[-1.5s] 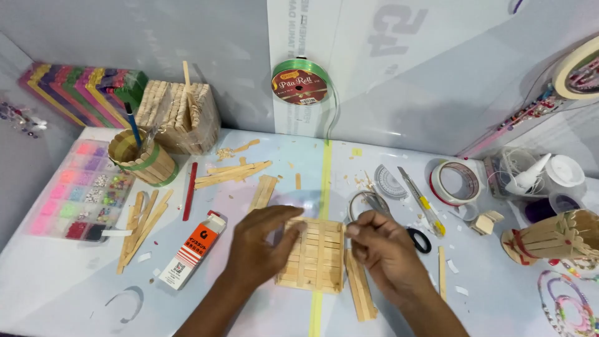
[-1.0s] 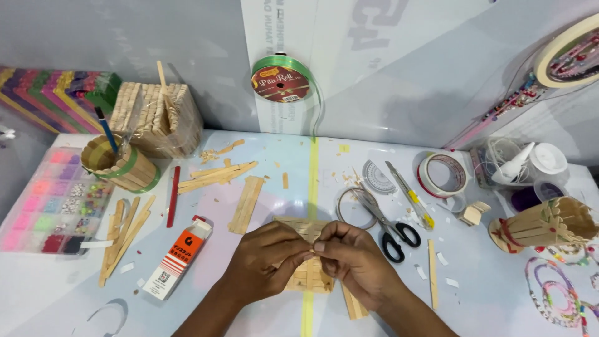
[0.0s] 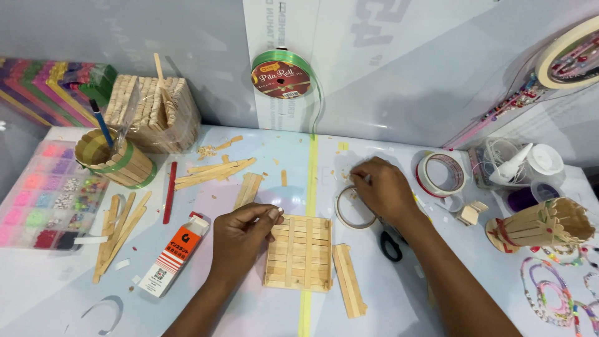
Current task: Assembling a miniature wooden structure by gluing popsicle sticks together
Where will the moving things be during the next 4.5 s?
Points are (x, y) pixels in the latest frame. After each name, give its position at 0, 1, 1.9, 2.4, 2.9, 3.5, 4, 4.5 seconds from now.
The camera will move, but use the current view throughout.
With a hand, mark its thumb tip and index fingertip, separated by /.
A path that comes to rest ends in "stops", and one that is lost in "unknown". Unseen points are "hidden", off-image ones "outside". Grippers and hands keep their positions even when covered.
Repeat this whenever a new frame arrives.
yellow utility knife: (416, 198) (416, 198) (416, 198) (416, 198) (416, 198) (399, 178) (397, 171) (313, 207)
tiny wood chip: (280, 213) (292, 202) hidden hidden hidden hidden hidden hidden
tiny wood chip: hidden hidden (343, 190) (358, 191) (342, 180) (304, 178) (274, 176) (288, 190)
left hand: (276, 213)/(281, 211) (287, 202)/(292, 203) (316, 192)/(312, 202) (329, 184)/(331, 182) (332, 185)/(341, 178) (280, 177)/(290, 176) (268, 175)/(277, 171) (287, 191)/(292, 184)
right hand: (357, 178)/(352, 177) (337, 172)/(332, 171) (344, 196)/(347, 187) (364, 195)/(361, 186) (349, 186)/(343, 175) (401, 186)/(403, 173) (404, 179)/(405, 168) (320, 200)/(303, 186)

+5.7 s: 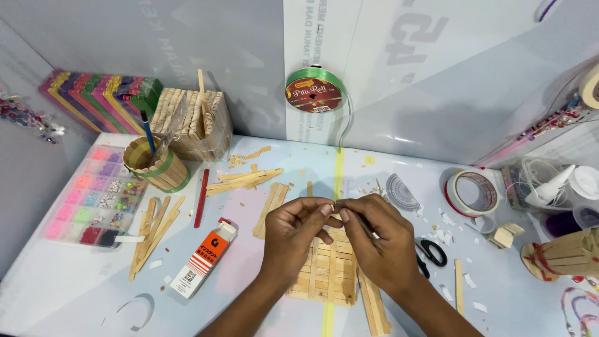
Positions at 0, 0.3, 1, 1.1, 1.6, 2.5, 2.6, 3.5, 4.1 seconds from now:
yellow utility knife: (365, 225) (366, 224) (367, 229) (368, 230) (367, 235) (369, 236) (369, 236) (360, 223) hidden
left hand: (329, 208)/(334, 206) (330, 211)/(334, 206) (331, 215)/(328, 190) (330, 216)/(328, 190) (328, 219)/(327, 194) (327, 222)/(328, 197) (327, 222)/(327, 195) (334, 213)/(331, 198) (335, 215)/(337, 207)

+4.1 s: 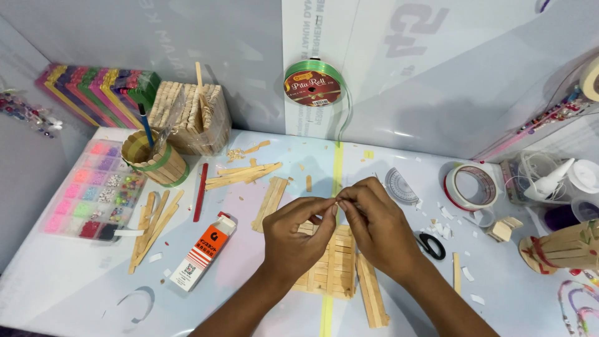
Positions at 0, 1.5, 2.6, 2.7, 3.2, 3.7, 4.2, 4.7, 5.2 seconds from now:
yellow utility knife: hidden (361, 228) (365, 227) (370, 220) (363, 214) (363, 238) (369, 219) (374, 223) (386, 217)
left hand: (334, 208)/(335, 201) (328, 205)/(330, 206) (328, 210)/(331, 212) (330, 209)/(332, 209) (332, 214)/(335, 214) (334, 204)/(341, 209) (332, 205)/(339, 205) (326, 203)/(333, 208) (328, 205)/(336, 212)

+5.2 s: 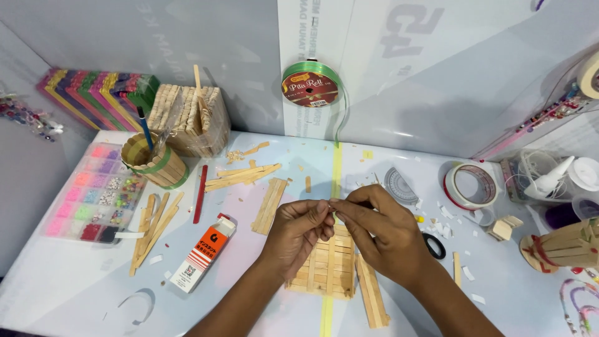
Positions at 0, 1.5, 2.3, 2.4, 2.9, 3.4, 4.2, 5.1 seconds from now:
yellow utility knife: (384, 216) (379, 223) (374, 225) (373, 225) (371, 225) (369, 218) (397, 245) (392, 278)
tiny wood chip: (334, 213) (334, 207) (334, 207) (334, 207) (333, 203) (336, 200) (304, 182) (336, 225)
left hand: (327, 205)/(334, 212) (331, 205)/(338, 206) (328, 202)/(335, 202) (328, 202)/(335, 202) (331, 203)/(337, 203) (331, 205)/(337, 202) (295, 178)/(303, 175) (333, 224)/(337, 228)
right hand: (345, 213)/(333, 197) (344, 207)/(334, 196) (343, 210)/(334, 192) (343, 211)/(333, 193) (343, 206)/(335, 194) (344, 206)/(337, 192) (370, 202)/(367, 190) (342, 228)/(331, 218)

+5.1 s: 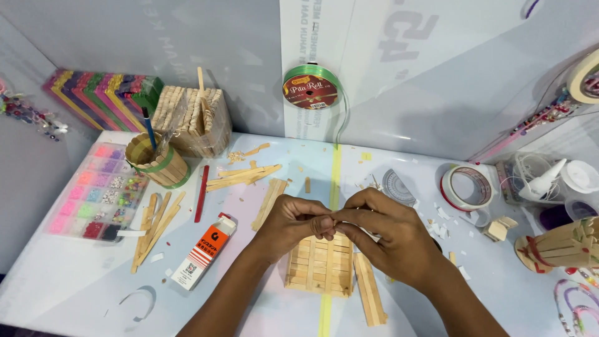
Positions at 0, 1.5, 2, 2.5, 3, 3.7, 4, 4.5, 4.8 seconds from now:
square popsicle-stick tray: (320, 258) (320, 258) (320, 258) (320, 258) (320, 258) (320, 258) (320, 258) (319, 258) (318, 242)
tiny wood chip: (335, 223) (335, 204) (333, 204) (335, 204) (333, 204) (337, 203) (337, 211) (344, 211) (348, 211)
left hand: (333, 222)/(336, 227) (331, 209)/(336, 209) (331, 209)/(334, 211) (328, 207)/(332, 208) (327, 207)/(331, 205) (327, 208)/(333, 206) (301, 201)/(300, 204) (296, 230)/(290, 227) (304, 211)/(297, 207)
right hand: (341, 226)/(330, 216) (342, 210)/(332, 209) (340, 208)/(333, 211) (338, 209)/(332, 212) (340, 207)/(334, 199) (342, 206)/(337, 199) (344, 214)/(336, 208) (349, 226)/(341, 222) (358, 220)/(350, 215)

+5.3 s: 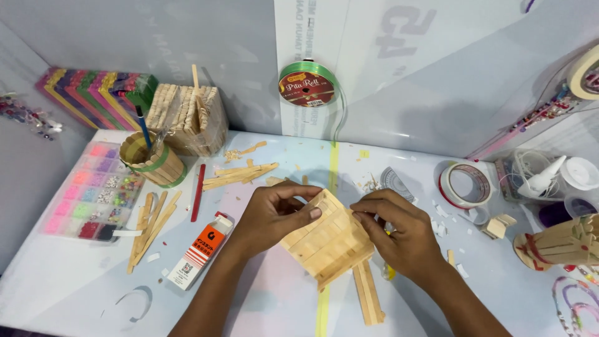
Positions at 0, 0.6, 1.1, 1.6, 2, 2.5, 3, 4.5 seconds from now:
square popsicle-stick tray: (327, 239) (331, 252) (329, 254) (328, 254) (328, 253) (329, 250) (330, 241) (332, 243)
tiny wood chip: (351, 210) (339, 204) (337, 205) (337, 204) (334, 203) (334, 204) (335, 202) hidden
left hand: (319, 212)/(322, 193) (327, 229)/(327, 204) (327, 229)/(328, 205) (327, 229)/(327, 205) (328, 227)/(328, 204) (327, 227)/(327, 201) (332, 232)/(330, 198) (334, 222)/(330, 193)
right hand: (358, 215)/(352, 208) (348, 205)/(340, 203) (346, 204)/(337, 202) (347, 205)/(339, 203) (344, 207)/(337, 204) (344, 206)/(339, 203) (344, 205)/(340, 204) (338, 203)/(338, 199)

